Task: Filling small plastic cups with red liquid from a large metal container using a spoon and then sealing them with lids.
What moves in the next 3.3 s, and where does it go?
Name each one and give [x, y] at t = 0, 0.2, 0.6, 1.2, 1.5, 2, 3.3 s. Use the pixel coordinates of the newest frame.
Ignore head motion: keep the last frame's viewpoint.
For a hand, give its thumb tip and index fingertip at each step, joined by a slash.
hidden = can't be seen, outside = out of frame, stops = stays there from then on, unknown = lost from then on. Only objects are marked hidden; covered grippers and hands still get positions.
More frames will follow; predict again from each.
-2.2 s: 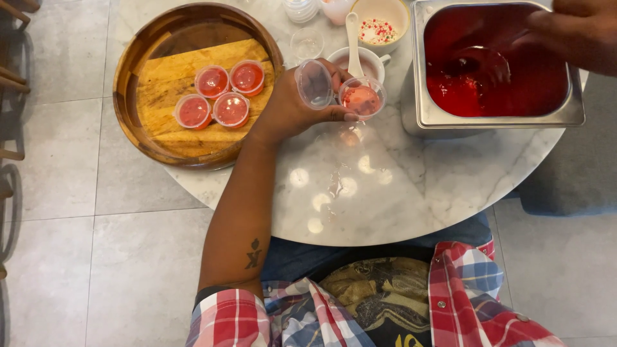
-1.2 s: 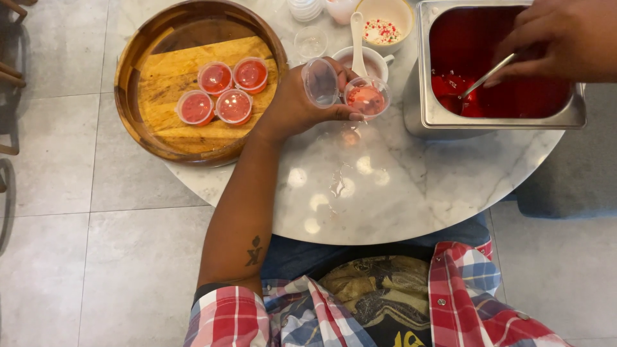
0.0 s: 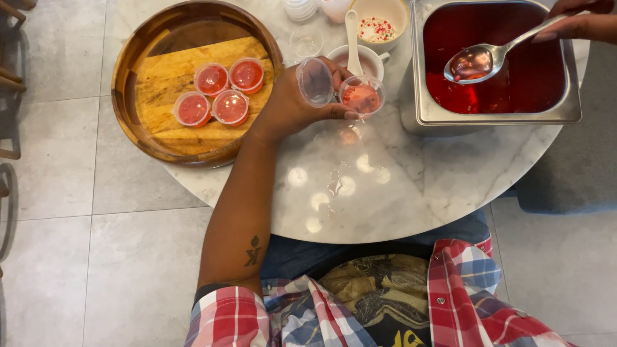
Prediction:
small clear plastic cup with hinged lid: [361, 96] [361, 96] [359, 95] [363, 93] [363, 95] [363, 95] [352, 72]
large metal spoon: hidden hidden [479, 44] [426, 49] [420, 52] [414, 48] [522, 110]
left hand: [355, 116]/[332, 91] [355, 116]/[332, 92] [356, 116]/[331, 91] [359, 112]/[335, 89] [357, 110]/[334, 89] [359, 112]/[333, 89] [347, 98]/[324, 71]

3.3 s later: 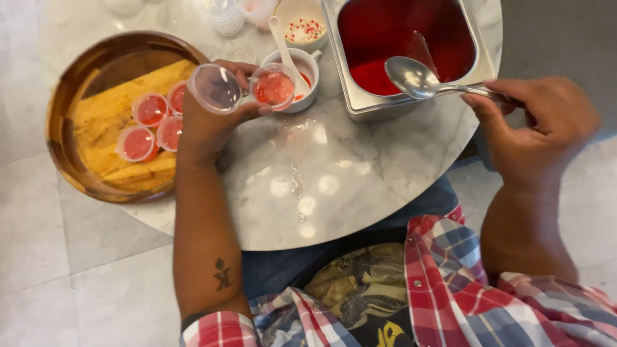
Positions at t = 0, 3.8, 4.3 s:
small clear plastic cup with hinged lid: [272, 88] [261, 97] [267, 99]
large metal spoon: [437, 87] hidden [387, 46]
left hand: [275, 112]/[245, 93] [262, 115]/[233, 101] [266, 117]/[238, 103]

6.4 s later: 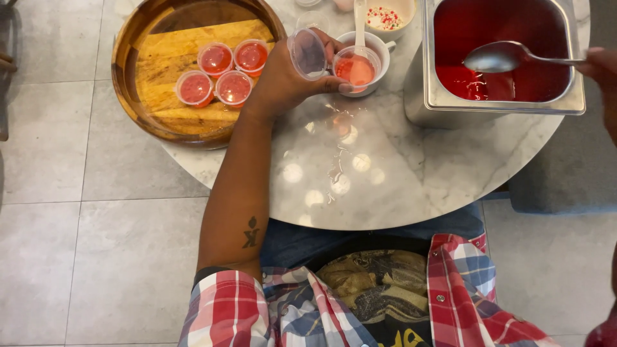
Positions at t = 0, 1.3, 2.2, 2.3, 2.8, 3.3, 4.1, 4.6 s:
large metal spoon: [526, 57] [470, 70] [499, 52] [498, 52] [499, 52] [492, 58] [483, 59] [450, 51]
right hand: [588, 67]/[584, 54] [508, 56]/[508, 40] [565, 39]/[544, 39] [566, 41]/[546, 33] [560, 45]/[546, 40] [540, 48]/[539, 37] [529, 45]/[532, 29] [494, 28]/[500, 18]

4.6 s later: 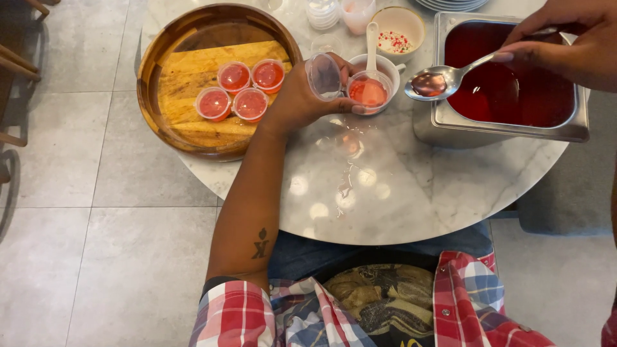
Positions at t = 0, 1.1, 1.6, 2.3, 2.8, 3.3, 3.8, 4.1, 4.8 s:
large metal spoon: [460, 73] [424, 60] [423, 54] [419, 51] [460, 31] [540, 40] [510, 65] [498, 67] [480, 70]
right hand: [502, 53]/[508, 45] [468, 39]/[485, 26] [466, 41]/[481, 26] [461, 53]/[491, 22] [514, 22]/[525, 18] [575, 35]/[579, 35] [542, 55]/[558, 48] [535, 50]/[536, 39] [526, 61]/[500, 42]

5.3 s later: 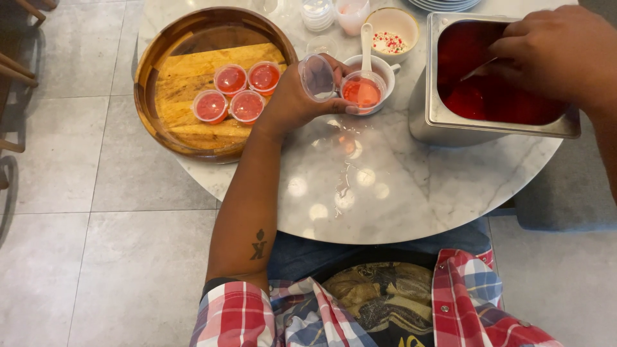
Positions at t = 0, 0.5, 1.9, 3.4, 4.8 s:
right hand: [498, 68]/[494, 51] [484, 82]/[497, 69] [510, 70]/[486, 71] [499, 90]/[485, 78] [516, 75]/[474, 69]

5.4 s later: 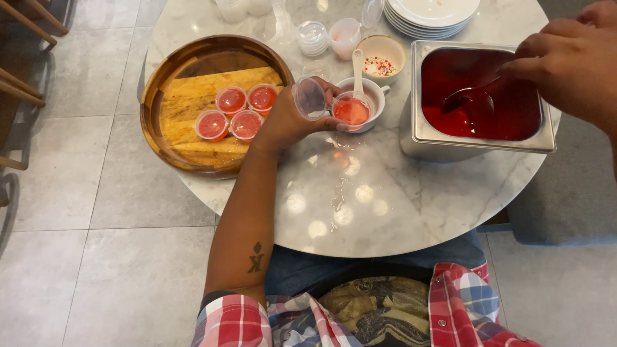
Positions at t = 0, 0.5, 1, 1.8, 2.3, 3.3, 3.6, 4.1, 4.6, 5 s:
large metal spoon: [477, 91] [468, 78] [484, 87] [461, 120] [465, 120] [483, 96] [485, 93] [490, 91] [495, 95] [503, 83]
right hand: [523, 69]/[498, 64] [528, 81]/[486, 66] [528, 83]/[494, 82] [496, 125]/[465, 116] [524, 99]/[493, 98] [543, 89]/[517, 78] [543, 85]/[518, 75] [548, 82]/[523, 71] [546, 79]/[528, 71] [555, 68]/[541, 63]

